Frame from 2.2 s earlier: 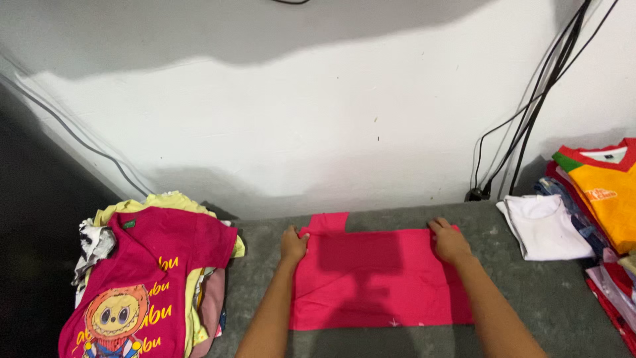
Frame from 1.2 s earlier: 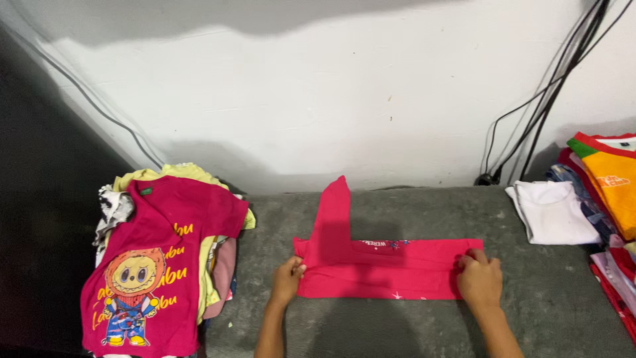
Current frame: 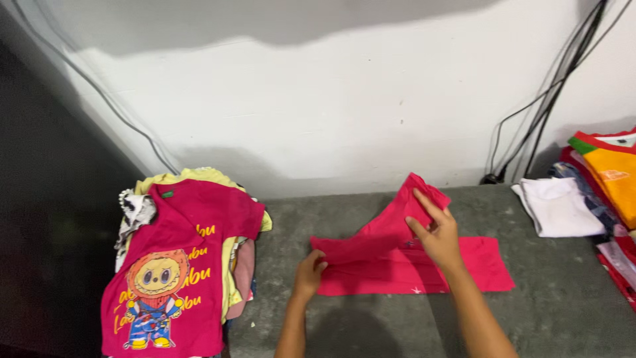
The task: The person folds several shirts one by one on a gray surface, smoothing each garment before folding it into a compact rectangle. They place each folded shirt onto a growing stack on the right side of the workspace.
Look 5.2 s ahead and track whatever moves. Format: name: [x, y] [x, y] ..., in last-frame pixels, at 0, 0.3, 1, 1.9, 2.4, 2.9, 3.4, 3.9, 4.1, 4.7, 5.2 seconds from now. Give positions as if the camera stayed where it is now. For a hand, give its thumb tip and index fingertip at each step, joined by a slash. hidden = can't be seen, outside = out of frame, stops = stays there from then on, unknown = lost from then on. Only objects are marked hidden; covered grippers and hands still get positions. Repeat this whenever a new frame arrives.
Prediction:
pink T-shirt with girls and stars print: [402, 261] [404, 264] [404, 264] [403, 263] [396, 262] [397, 271] [390, 268] [388, 263] [360, 258] [349, 263] [352, 268]
left hand: [326, 261]/[323, 255] [328, 259]/[329, 256] [346, 274]/[338, 263] [358, 256]/[345, 236] [345, 249]/[330, 231] [387, 273]/[377, 249] [412, 272]/[402, 246] [398, 236]/[409, 233] [353, 226]/[364, 228] [323, 253]/[318, 249] [329, 250]/[324, 234]
right hand: [408, 221]/[416, 195] [400, 275]/[398, 250] [431, 252]/[435, 233] [370, 262]/[373, 239] [424, 251]/[435, 230] [424, 258]/[439, 236] [457, 270]/[495, 285] [416, 248]/[424, 238] [352, 266]/[360, 243] [372, 267]/[372, 246] [370, 258]/[375, 238]

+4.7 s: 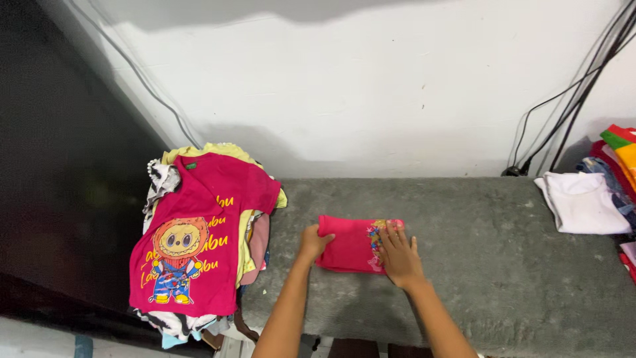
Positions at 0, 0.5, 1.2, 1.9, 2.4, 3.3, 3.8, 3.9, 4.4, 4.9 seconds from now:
pink T-shirt with girls and stars print: [360, 245] [363, 248] [365, 245] [372, 219] [391, 272] [395, 270] [393, 267] [390, 265] [411, 307] [521, 300]
left hand: [334, 235]/[329, 231] [340, 231]/[335, 216] [343, 238]/[333, 219] [327, 214]/[326, 207] [342, 306]/[349, 296] [382, 262]/[371, 241] [379, 291]/[388, 293] [396, 294]/[413, 300] [367, 283]/[389, 270] [478, 264]/[500, 261]
right hand: [382, 248]/[383, 228] [381, 240]/[386, 220] [373, 235]/[387, 217] [407, 215]/[403, 199] [438, 311]/[434, 306] [407, 251]/[424, 233] [424, 267]/[429, 274] [424, 262]/[425, 265] [437, 329]/[447, 323] [561, 338]/[537, 318]

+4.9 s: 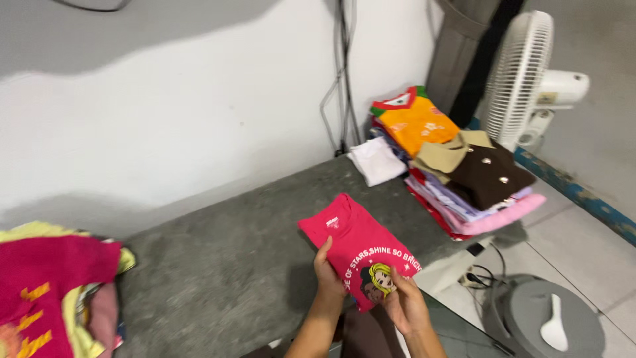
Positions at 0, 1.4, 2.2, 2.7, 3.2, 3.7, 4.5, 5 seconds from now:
pink T-shirt with girls and stars print: [360, 251] [414, 206] [415, 203] [404, 212] stops
magenta Labubu T-shirt: [30, 298] [30, 298] [30, 298] [30, 298] [30, 298] [33, 340] [96, 312] [185, 292]
left hand: [329, 238]/[346, 228] [384, 197]/[364, 190] [403, 191]/[406, 181] [322, 242]/[325, 233] [134, 310]/[130, 298] [89, 348]/[79, 339] [59, 339]/[59, 323] [180, 269]/[187, 232]
right hand: [397, 266]/[382, 259] [427, 231]/[448, 232] [416, 237]/[440, 224] [349, 257]/[367, 234] [165, 310]/[157, 288] [114, 320]/[129, 314] [158, 240]/[147, 243] [182, 199]/[191, 208]

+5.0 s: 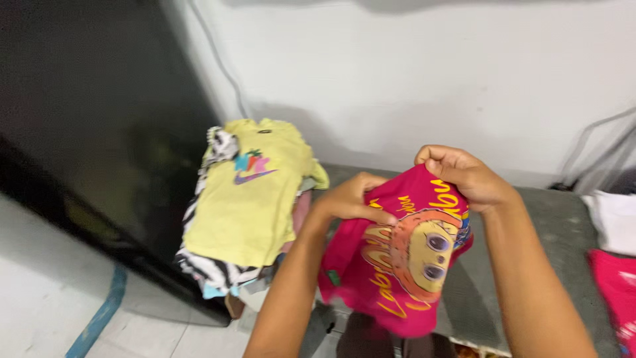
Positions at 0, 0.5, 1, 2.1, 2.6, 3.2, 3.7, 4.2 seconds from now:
magenta Labubu T-shirt: [402, 249] [474, 142] [436, 247] [442, 251] [450, 259] [440, 253] [443, 258] [438, 264]
left hand: [393, 222]/[404, 193] [381, 130]/[391, 122] [367, 255]/[353, 248] [371, 272]/[368, 276] [370, 263]/[368, 252] [406, 243]/[396, 223] [403, 229]/[397, 209] [388, 218]/[377, 201]
right hand: [424, 164]/[422, 175] [569, 154]/[564, 146] [495, 299]/[508, 297] [493, 299]/[505, 298] [398, 280]/[406, 267] [419, 259]/[429, 235] [463, 232]/[481, 214] [483, 224]/[499, 207]

